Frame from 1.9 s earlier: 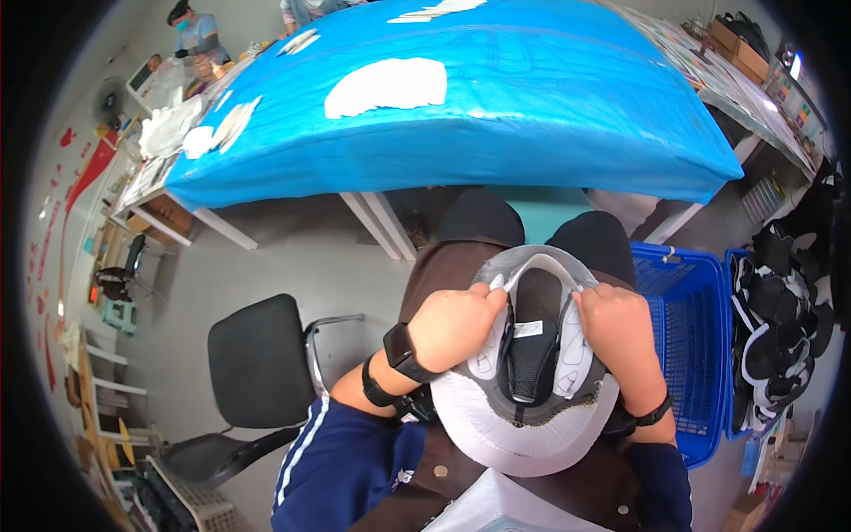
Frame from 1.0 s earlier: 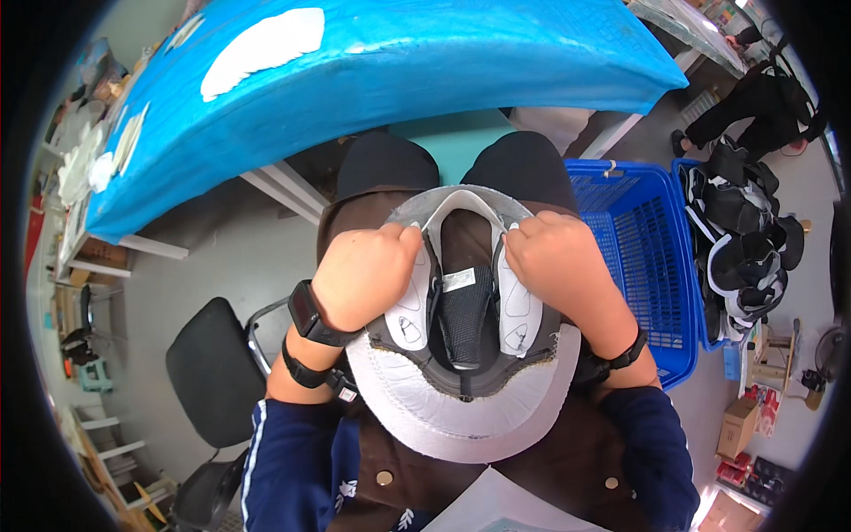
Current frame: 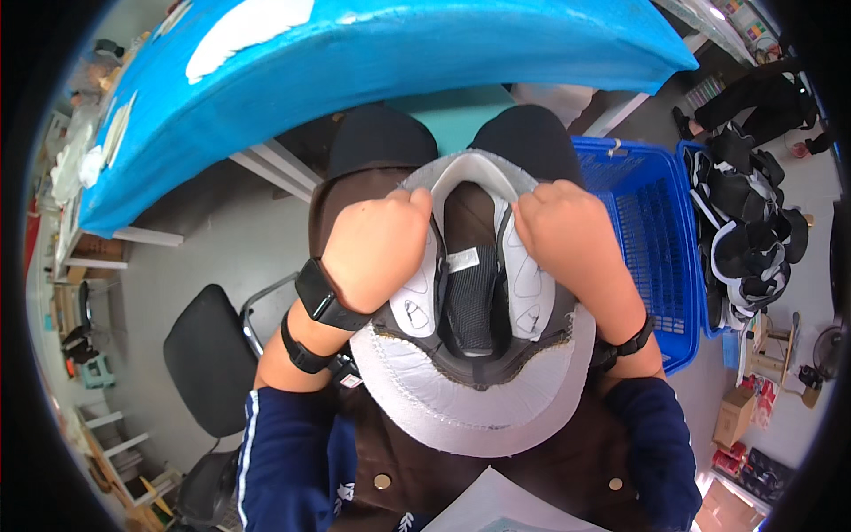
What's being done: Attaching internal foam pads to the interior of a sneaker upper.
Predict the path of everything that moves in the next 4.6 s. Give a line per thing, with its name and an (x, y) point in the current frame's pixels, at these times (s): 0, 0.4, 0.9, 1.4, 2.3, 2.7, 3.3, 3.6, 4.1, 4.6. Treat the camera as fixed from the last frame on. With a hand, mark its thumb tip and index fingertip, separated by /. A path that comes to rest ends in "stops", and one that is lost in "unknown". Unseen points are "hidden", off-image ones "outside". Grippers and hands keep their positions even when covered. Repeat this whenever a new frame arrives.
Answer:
black sneaker upper with white lining: (472, 303) (471, 306) (476, 304) (473, 315) (470, 306) (472, 305) (476, 308) (476, 308) (480, 302) (495, 294)
left hand: (406, 218)/(406, 214) (416, 210)/(403, 210) (414, 210)/(402, 210) (398, 242)/(392, 240) (410, 229)/(401, 235) (427, 220)/(406, 227) (428, 227)/(408, 236) (431, 221)/(409, 232) (430, 209)/(414, 218) (432, 220)/(429, 218)
right hand: (528, 215)/(533, 216) (533, 205)/(535, 201) (528, 181)/(519, 163) (546, 223)/(547, 217) (500, 206)/(505, 207) (512, 203)/(512, 200) (517, 209)/(519, 208) (521, 208)/(522, 207) (521, 199)/(521, 195) (511, 170)/(502, 128)

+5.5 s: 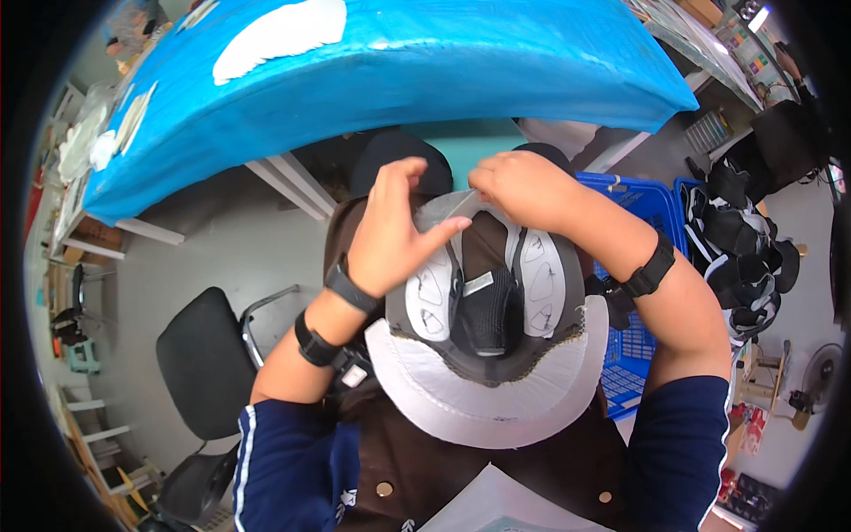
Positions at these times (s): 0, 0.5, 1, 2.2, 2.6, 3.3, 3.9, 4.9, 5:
black sneaker upper with white lining: (487, 319) (522, 355) (538, 365) (494, 356) (481, 356) (476, 368) stops
left hand: (456, 217)/(422, 160) (498, 289)/(492, 215) (485, 268)/(494, 235) (454, 279)/(471, 220) (439, 282)/(478, 239) (463, 281)/(479, 235) (468, 260)/(481, 244) (470, 252)/(457, 245) (469, 251)/(456, 244)
right hand: (485, 194)/(489, 187) (539, 220)/(530, 209) (528, 232)/(520, 224) (518, 233)/(509, 221) (533, 265)/(515, 260) (529, 252)/(511, 245) (529, 246)/(511, 239) (505, 248)/(498, 238) (506, 247)/(500, 236)

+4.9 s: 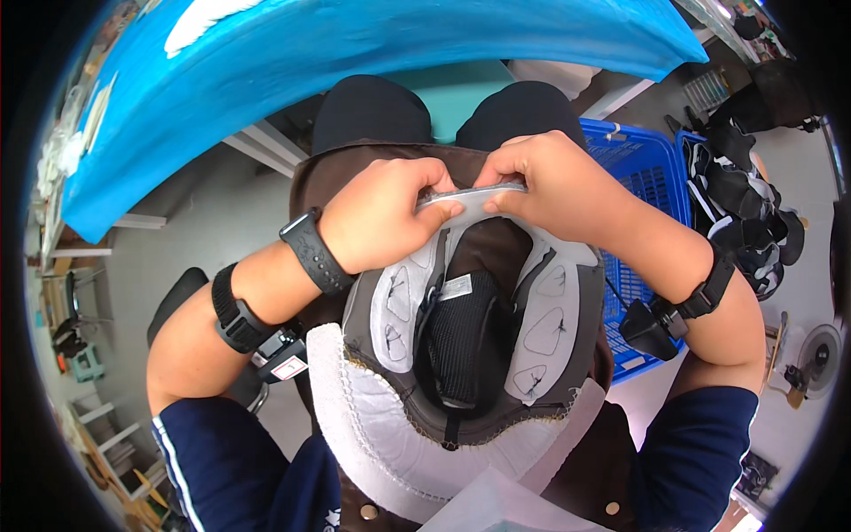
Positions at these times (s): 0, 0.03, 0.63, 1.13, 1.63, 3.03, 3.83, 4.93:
black sneaker upper with white lining: (463, 346) (462, 346) (460, 341) (526, 304) (558, 328) (563, 323) (559, 341) (550, 342)
left hand: (455, 206)/(440, 198) (455, 206)/(439, 197) (439, 205)/(429, 189) (431, 202)/(416, 187) (462, 219)/(456, 179) (465, 247)/(457, 231) (492, 200)/(501, 188) (461, 219)/(460, 203)
right hand: (497, 201)/(488, 189) (498, 200)/(491, 187) (502, 191)/(505, 178) (569, 188)/(541, 120) (547, 211)/(521, 157) (542, 235)/(551, 222) (537, 229)/(546, 225) (537, 217)/(531, 204)

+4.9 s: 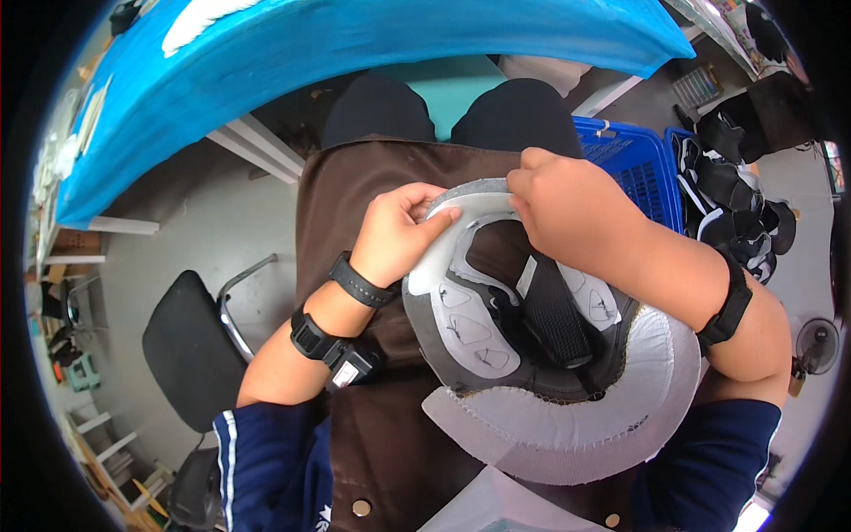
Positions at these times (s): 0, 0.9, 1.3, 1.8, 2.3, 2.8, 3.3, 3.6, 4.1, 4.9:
black sneaker upper with white lining: (549, 332) (560, 334) (560, 325) (568, 322) (475, 306) (460, 310) (458, 315) (458, 311) (452, 284) (455, 291)
left hand: (457, 213)/(455, 197) (529, 203)/(530, 188) (538, 198)/(534, 191) (507, 192)/(501, 176) (458, 145)/(461, 136) (435, 177)/(422, 173) (398, 200)/(375, 195) (385, 201)/(370, 197) (442, 160)/(435, 147) (438, 187)/(438, 147)
right hand: (533, 208)/(526, 195) (552, 200)/(562, 201) (562, 206)/(588, 207) (565, 193)/(572, 186) (521, 153)/(521, 143) (497, 182)/(510, 177) (517, 193)/(523, 186) (533, 195)/(536, 189) (488, 173)/(496, 153) (496, 181)/(491, 156)

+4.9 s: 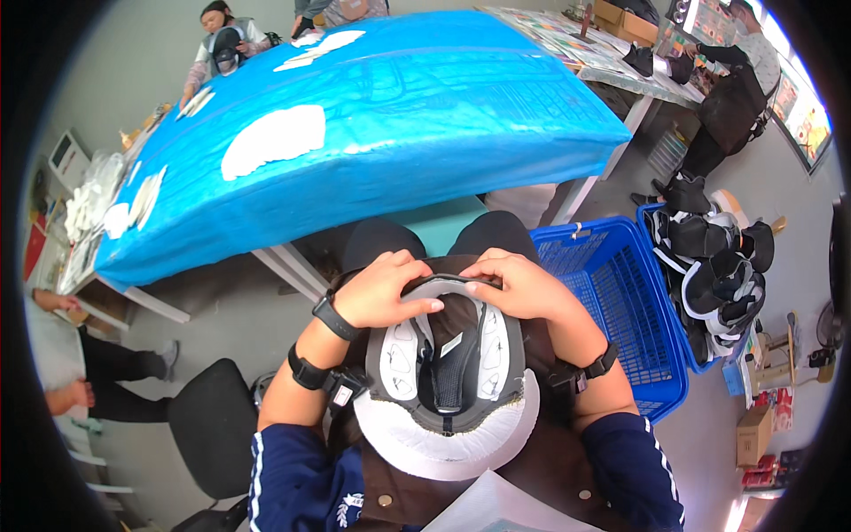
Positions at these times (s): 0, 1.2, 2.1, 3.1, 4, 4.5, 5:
black sneaker upper with white lining: (447, 372) (462, 257) (489, 286) (585, 329) (562, 388) stops
left hand: (429, 300)/(428, 272) (459, 283)/(437, 249) (425, 299)/(455, 298) (323, 297)/(322, 272) (346, 276)/(344, 251) (343, 272)/(343, 247) (344, 269)/(344, 245)
right hand: (467, 291)/(465, 274) (481, 273)/(499, 241) (608, 363)/(593, 226) (587, 338)/(592, 334) (569, 414)/(569, 418) (558, 420)/(562, 417) (559, 398)/(560, 404)

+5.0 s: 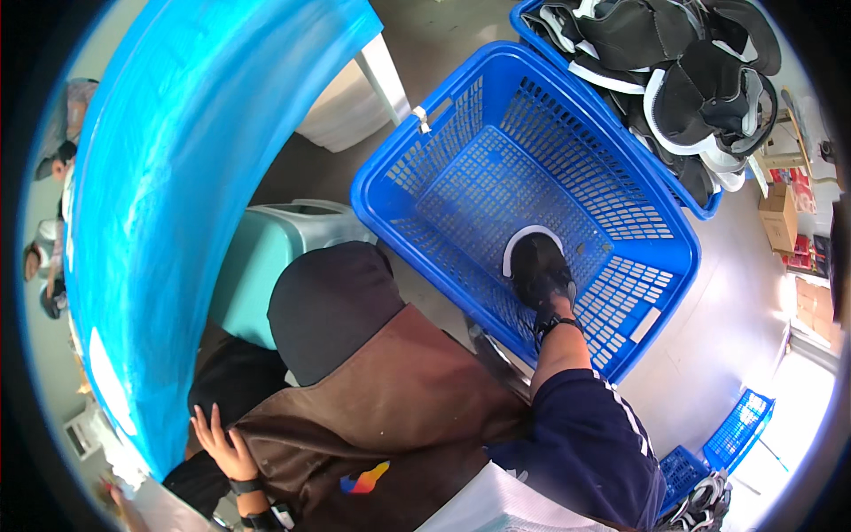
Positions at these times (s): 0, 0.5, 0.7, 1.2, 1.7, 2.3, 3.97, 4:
black sneaker upper with white lining: (539, 269) (530, 277) (546, 274) (527, 277) (532, 279) (472, 217) hidden hidden
right hand: (543, 283)/(549, 283) (535, 288)/(541, 289) (551, 288)/(555, 286) (536, 295)/(541, 285) (548, 289)/(550, 289) (488, 232)/(498, 239) (414, 261)/(425, 255) (404, 269)/(420, 262)

